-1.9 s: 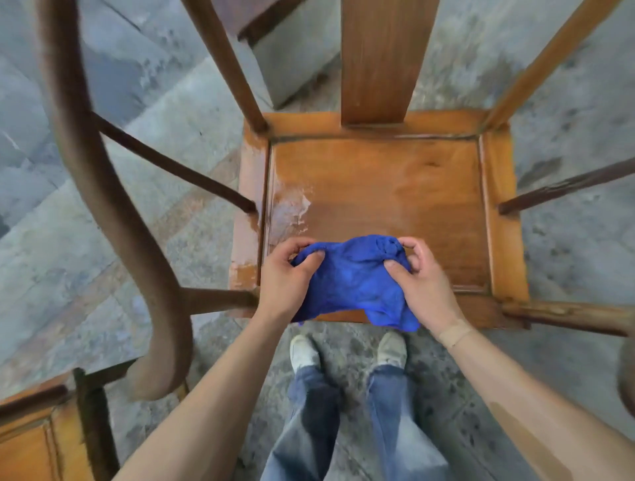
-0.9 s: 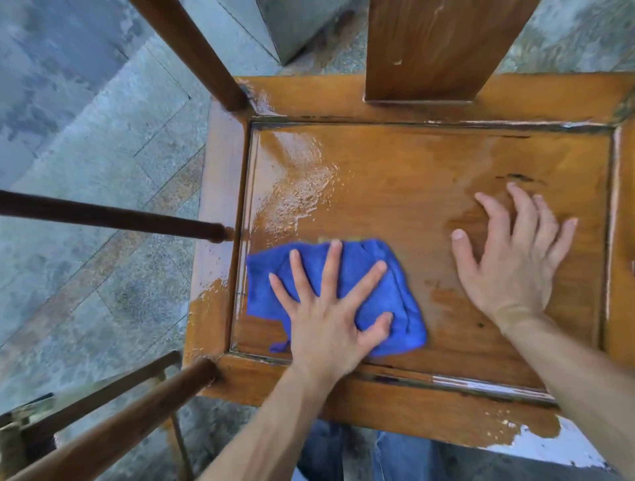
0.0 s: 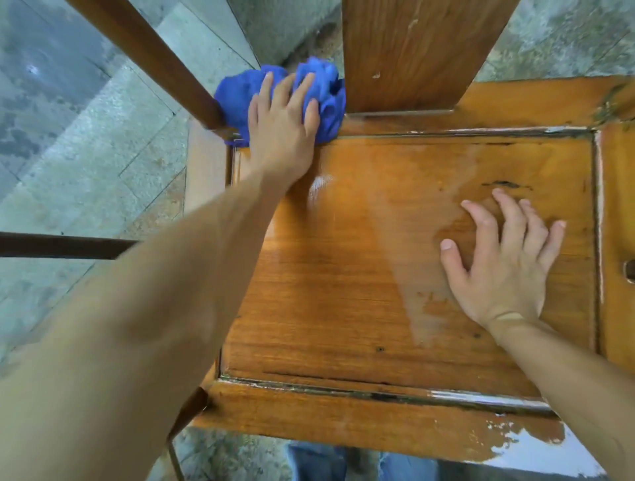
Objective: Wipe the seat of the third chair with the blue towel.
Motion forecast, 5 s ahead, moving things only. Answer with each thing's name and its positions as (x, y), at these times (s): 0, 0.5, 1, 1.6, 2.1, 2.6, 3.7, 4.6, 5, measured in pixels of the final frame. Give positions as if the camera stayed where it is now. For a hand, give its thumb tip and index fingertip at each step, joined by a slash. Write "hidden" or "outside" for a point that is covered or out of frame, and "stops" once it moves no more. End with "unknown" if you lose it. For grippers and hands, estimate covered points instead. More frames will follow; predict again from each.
blue towel: (281, 101) (272, 377) (407, 250) (540, 98) (270, 354) (434, 279) (237, 206) (484, 142) (584, 166)
left hand: (311, 115)/(306, 99) (309, 414)/(304, 371) (469, 286)/(472, 237) (560, 138)/(572, 99) (311, 405)/(316, 355) (475, 341)/(500, 291) (263, 226)/(245, 193) (537, 181)/(548, 137) (570, 206)/(611, 180)
right hand: (453, 242)/(475, 207) (486, 251)/(494, 221) (521, 261)/(542, 224) (516, 257)/(558, 214) (519, 256)/(528, 224) (582, 316)/(623, 283) (497, 258)/(510, 228) (499, 264)/(510, 229) (502, 263)/(514, 232)

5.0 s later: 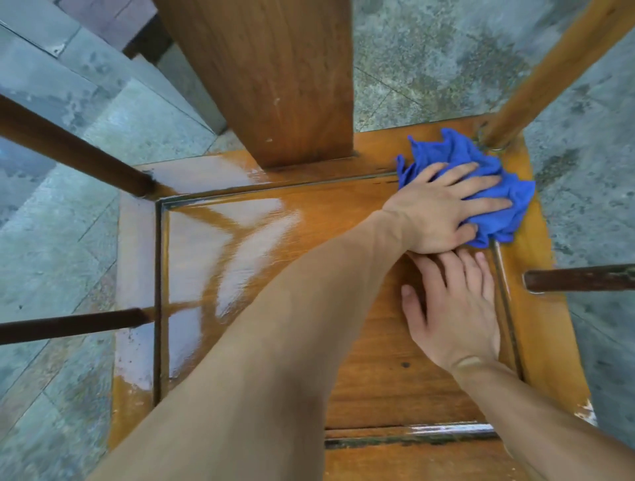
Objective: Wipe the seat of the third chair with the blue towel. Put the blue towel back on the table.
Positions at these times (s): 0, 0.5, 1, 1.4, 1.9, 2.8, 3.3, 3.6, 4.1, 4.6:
blue towel: (464, 188) (169, 212) (167, 270) (228, 307) hidden hidden hidden hidden hidden hidden
left hand: (461, 225)/(490, 198) (197, 228)/(186, 202) (183, 285)/(171, 272) (223, 467)/(152, 270) unknown
right hand: (412, 286)/(420, 254) (405, 283)/(413, 249) (373, 295)/(383, 264) (168, 380)/(206, 304) unknown

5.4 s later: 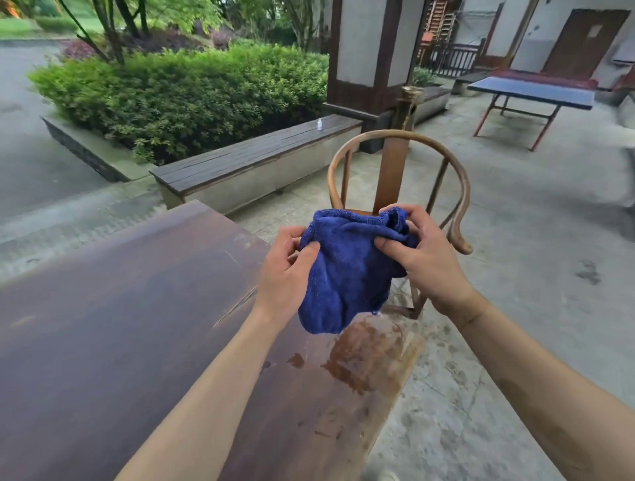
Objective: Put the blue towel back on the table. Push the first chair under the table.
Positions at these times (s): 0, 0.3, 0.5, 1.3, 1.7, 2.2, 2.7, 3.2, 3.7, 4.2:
blue towel: (349, 266) (398, 216) (410, 202) (396, 266) (376, 323) (358, 350) (379, 334) (379, 334) (379, 334) hidden
left hand: (315, 243)/(317, 238) (349, 216)/(352, 211) (354, 208)/(360, 205) (334, 285)/(337, 282) (339, 344)/(339, 342) (326, 362)/(320, 360) (322, 344)/(322, 337) (370, 252)/(353, 243) (483, 177)/(465, 150) (580, 175)/(569, 150)
right hand: (377, 238)/(382, 214) (395, 206)/(399, 186) (391, 198)/(392, 181) (361, 253)/(357, 239) (358, 308)/(351, 297) (345, 333)/(331, 319) (354, 301)/(346, 286) (416, 226)/(408, 206) (559, 160)/(556, 135) outside

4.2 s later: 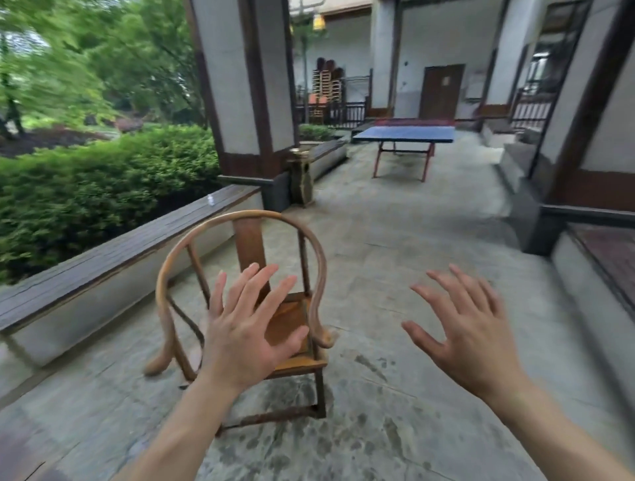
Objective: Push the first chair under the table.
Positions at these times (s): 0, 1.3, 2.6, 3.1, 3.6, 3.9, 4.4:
left hand: (305, 320)/(292, 279) (381, 236)/(373, 213) (350, 191)/(341, 179) (330, 182)/(319, 174) (296, 184)/(283, 179) (271, 186)/(258, 183) (254, 198)/(246, 203)
right hand: (412, 319)/(423, 289) (408, 231)/(416, 215) (361, 185)/(360, 176) (337, 178)/(334, 172) (299, 178)/(291, 174) (271, 180)/(261, 176) (248, 194)/(240, 198)

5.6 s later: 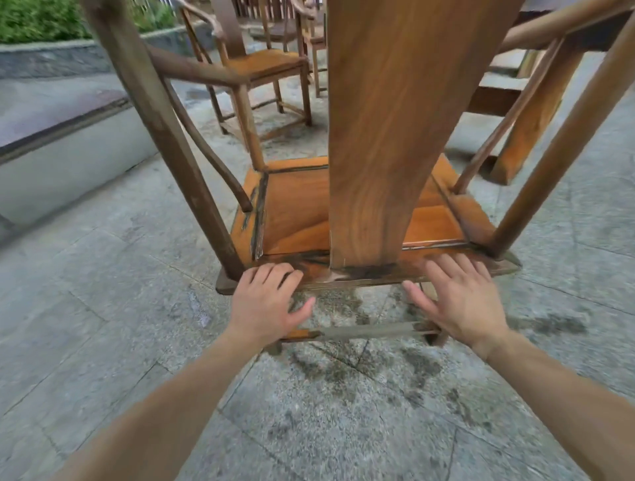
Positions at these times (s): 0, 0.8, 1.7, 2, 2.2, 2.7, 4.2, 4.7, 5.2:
wooden round-back armchair: (357, 198) (358, 207) (363, 207) (358, 205) (356, 201) (347, 184) (333, 148) (397, 191) (397, 191)
left hand: (307, 294)/(293, 274) (298, 284)/(283, 265) (302, 274)/(294, 240) (293, 266)/(282, 233) (285, 252)/(276, 220) (272, 223)/(268, 195) (272, 175)/(277, 154) (240, 155)/(244, 129) outside
right hand: (410, 281)/(424, 267) (384, 276)/(405, 258) (386, 270)/(408, 234) (380, 267)/(409, 226) (371, 261)/(396, 222) (351, 236)/(370, 204) (320, 191)/(337, 167) (281, 174)/(300, 144) outside

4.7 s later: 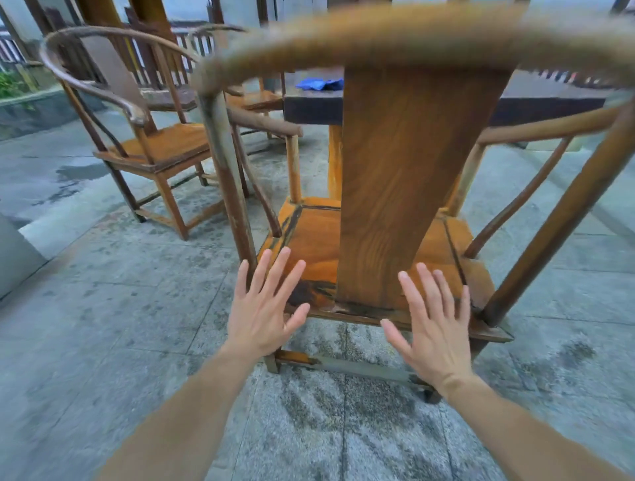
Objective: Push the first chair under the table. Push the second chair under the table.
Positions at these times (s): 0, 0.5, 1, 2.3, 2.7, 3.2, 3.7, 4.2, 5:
left hand: (303, 301)/(297, 261) outside unknown
right hand: (387, 321)/(405, 275) outside unknown

